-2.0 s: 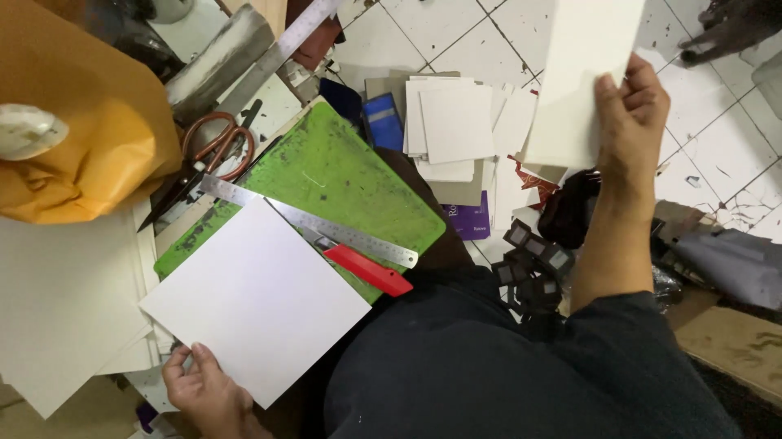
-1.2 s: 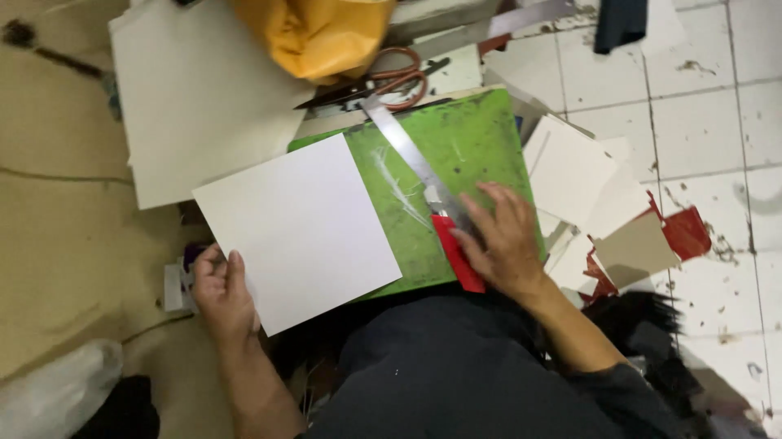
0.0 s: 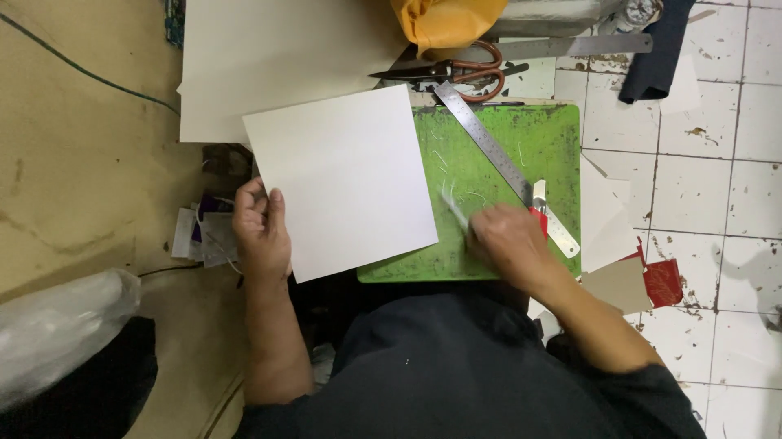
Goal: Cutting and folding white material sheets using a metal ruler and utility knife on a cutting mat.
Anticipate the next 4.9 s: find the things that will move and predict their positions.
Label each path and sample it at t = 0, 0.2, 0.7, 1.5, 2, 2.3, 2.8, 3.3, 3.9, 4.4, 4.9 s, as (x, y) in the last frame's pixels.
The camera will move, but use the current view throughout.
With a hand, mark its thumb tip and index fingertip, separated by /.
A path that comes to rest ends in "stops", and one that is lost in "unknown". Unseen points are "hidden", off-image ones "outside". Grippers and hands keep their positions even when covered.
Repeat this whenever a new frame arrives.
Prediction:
white square sheet: (342, 182) (326, 183) (449, 206) (574, 165) (576, 173) (574, 176) (493, 204) (490, 201) (478, 198) (483, 214) (483, 214)
bunch of thin white trimmings: (456, 210) (465, 298) hidden hidden hidden hidden hidden hidden hidden hidden hidden
stack of large cream sheets: (279, 59) (279, 59) (279, 59) (279, 59) (279, 59) (279, 59) (279, 59) (281, 45) (280, 46) (300, 152) (326, 169)
left hand: (270, 190)/(265, 178) (254, 192)/(250, 180) (358, 179)/(360, 165) (401, 159)/(397, 163) (390, 169)/(400, 176) (410, 110)/(392, 74) (334, 124)/(296, 91) (295, 131)/(301, 131) (318, 120)/(311, 97) (395, 228)/(362, 196) (286, 187)/(252, 169)
right hand: (479, 234)/(486, 236) (494, 256)/(481, 239) (515, 210)/(519, 182) (625, 196)/(646, 172) (624, 207)/(644, 191) (626, 216)/(651, 202) (553, 215)/(558, 190) (550, 191)/(556, 155) (527, 181)/(553, 147) (369, 163)/(379, 145) (377, 188)/(381, 136)

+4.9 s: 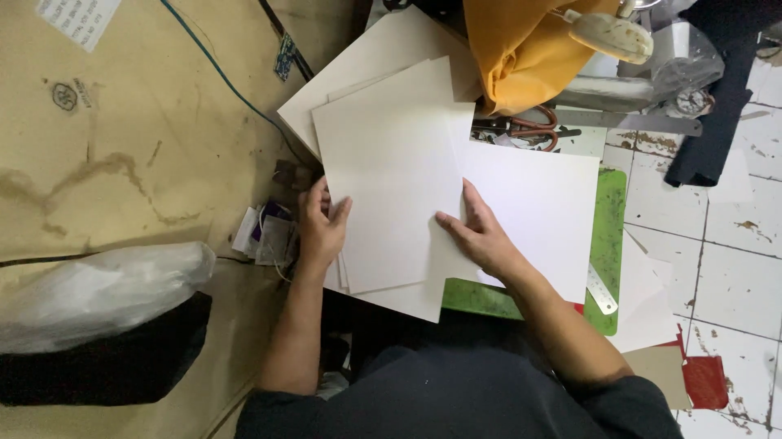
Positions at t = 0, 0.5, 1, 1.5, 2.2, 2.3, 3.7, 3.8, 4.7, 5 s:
stack of large cream sheets: (391, 189) (441, 197) (423, 197) (434, 205) (453, 212) (460, 212) (477, 217) (477, 220) stops
left hand: (348, 202)/(324, 182) (415, 203)/(420, 179) (439, 186)/(417, 159) (440, 184)/(422, 156) (455, 186)/(434, 161) stops
right hand: (435, 211)/(444, 168) (450, 237)/(442, 139) (428, 230)/(423, 165) (435, 227)/(428, 186) (447, 225)/(436, 188) (467, 222)/(464, 158) (495, 228)/(475, 180) (492, 227)/(453, 215) (458, 242)/(451, 220) (461, 242)/(452, 220)

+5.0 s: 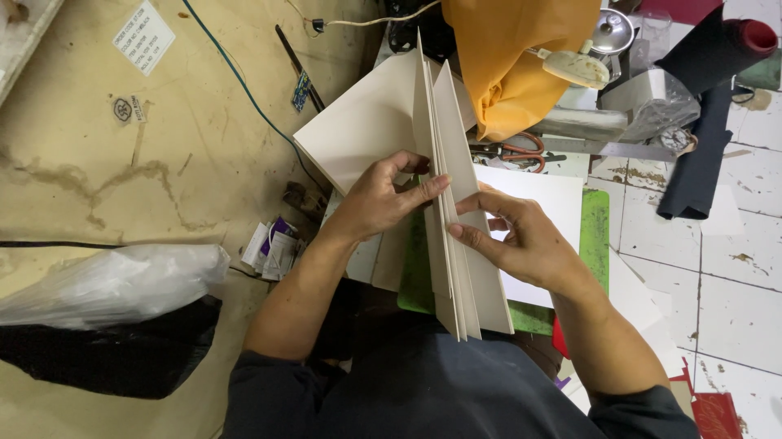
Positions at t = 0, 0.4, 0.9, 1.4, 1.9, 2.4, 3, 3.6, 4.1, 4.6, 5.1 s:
stack of large cream sheets: (468, 205) (469, 205) (467, 205) (467, 205) (465, 205) (466, 205) (465, 206) (491, 199) (622, 232) (700, 259) (699, 260)
stack of shorter cream sheets: (433, 173) (432, 172) (420, 172) (414, 182) (407, 190) (398, 195) (398, 199) (322, 165) (368, 155) (397, 117) (397, 117)
left hand: (452, 179)/(435, 165) (455, 181)/(437, 167) (450, 179)/(431, 165) (447, 180)/(430, 166) (448, 180)/(432, 166) (448, 186)/(431, 168) (446, 183)/(430, 170) (322, 179)/(333, 159) (381, 179)/(395, 142) (465, 192)/(447, 157) (475, 192)/(451, 167)
right hand: (454, 229)/(447, 212) (471, 227)/(457, 199) (454, 234)/(448, 217) (451, 233)/(446, 217) (463, 231)/(453, 205) (450, 238)/(447, 222) (457, 239)/(449, 218) (530, 222)/(521, 174) (699, 320)/(725, 249) (771, 335)/outside (759, 333)/outside

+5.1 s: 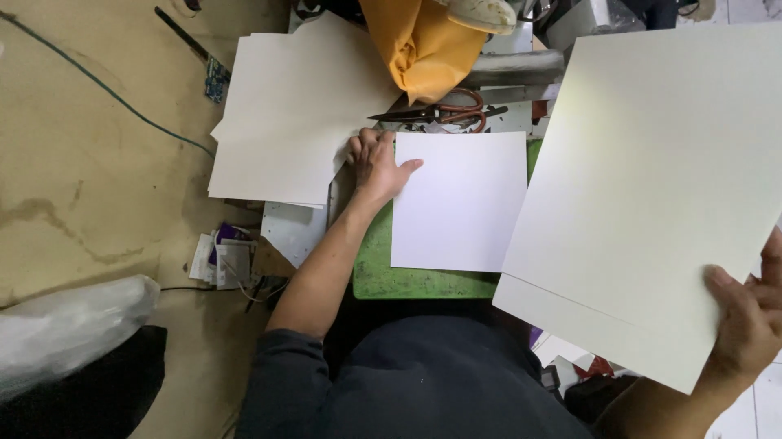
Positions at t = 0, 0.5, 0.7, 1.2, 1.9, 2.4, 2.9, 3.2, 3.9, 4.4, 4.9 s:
white square sheet: (457, 200) (261, 221) (285, 238) (374, 263) (279, 275) (334, 239) (345, 240) (348, 240) (331, 230) hidden hidden
stack of large cream sheets: (648, 201) (564, 158) (501, 157) (446, 181) (313, 91) (345, 173) (355, 181) (358, 191) (334, 199) (210, 204) (157, 209)
left hand: (422, 162)/(394, 138) (165, 186)/(157, 180) (209, 181)/(204, 186) (311, 199)/(315, 207) (272, 194)/(231, 176) (302, 222)/(281, 212) (297, 241)/(264, 223) (301, 237)/(286, 233) (294, 259)/(279, 244) (242, 262)/(207, 235) (215, 271)/(166, 253)
right hand: (708, 268)/(766, 231) (615, 258)/(665, 194) (545, 225)/(577, 160) (482, 257)/(483, 210) (453, 168)/(448, 123) (418, 210)/(422, 169) (444, 212)/(438, 187) (449, 209)/(441, 189) (430, 203)/(419, 186) (402, 139)/(403, 134) (403, 130)/(410, 126)

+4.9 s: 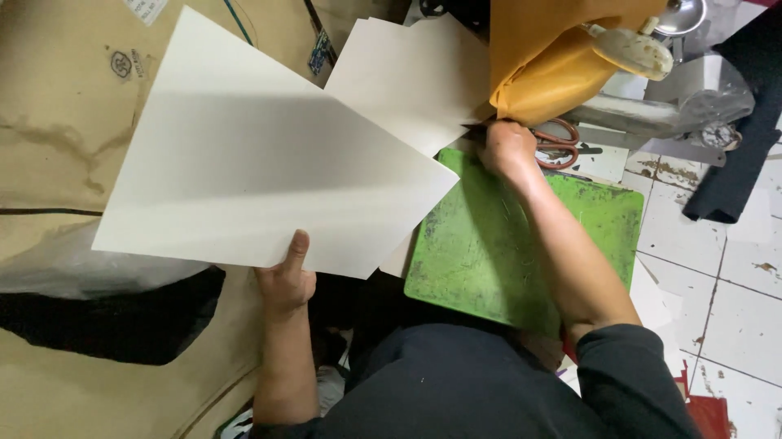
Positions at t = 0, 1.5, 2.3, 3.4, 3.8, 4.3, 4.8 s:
white square sheet: hidden hidden hidden (418, 216) (410, 198) (408, 183) (418, 197)
red utility knife: (569, 349) (569, 349) (569, 349) (584, 291) (607, 214) (621, 226) (621, 226)
short metal ruler: (592, 259) (592, 259) (592, 259) (592, 259) (592, 259) (567, 225) (538, 208)
orange rubber band: hidden (520, 176) (496, 197) (473, 221) (471, 199) (474, 183) (489, 195)
stack of large cream sheets: (263, 165) (302, 148) (336, 131) (389, 214) (383, 198) (382, 186) (388, 199)
left hand: (295, 235)/(259, 208) (327, 228)/(292, 198) (367, 207)/(341, 182) (395, 253)/(390, 242) (387, 239)/(384, 233) (387, 234)/(377, 219) (403, 255)/(384, 232)
right hand: (487, 147)/(494, 145) (516, 173)/(503, 154) (426, 244)/(425, 224) (569, 305)/(590, 273) (596, 233)/(592, 209) (568, 285)/(589, 283) (509, 311)/(517, 273)

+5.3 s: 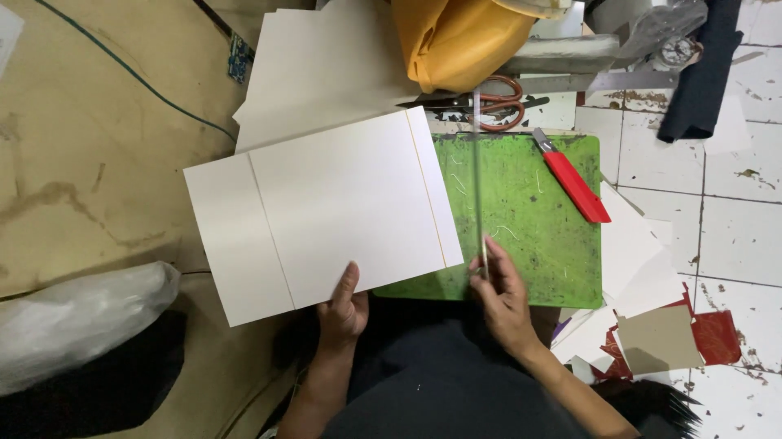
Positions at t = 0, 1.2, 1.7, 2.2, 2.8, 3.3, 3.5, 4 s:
short metal ruler: (479, 189) (443, 181) (450, 177) (450, 173) (446, 182) (447, 177) (463, 168) (468, 171)
left hand: (343, 273)/(323, 252) (352, 277)/(340, 254) (356, 282)/(357, 269) (359, 271)/(355, 262) (358, 273)/(354, 260) (362, 275)/(356, 261) (360, 272)/(357, 259) (360, 274)/(344, 254)
right hand: (476, 279)/(484, 236) (468, 285)/(472, 242) (462, 292)/(468, 248) (464, 287)/(467, 244) (464, 292)/(467, 250) (463, 292)/(466, 251) (468, 286)/(477, 244) (473, 285)/(480, 244)

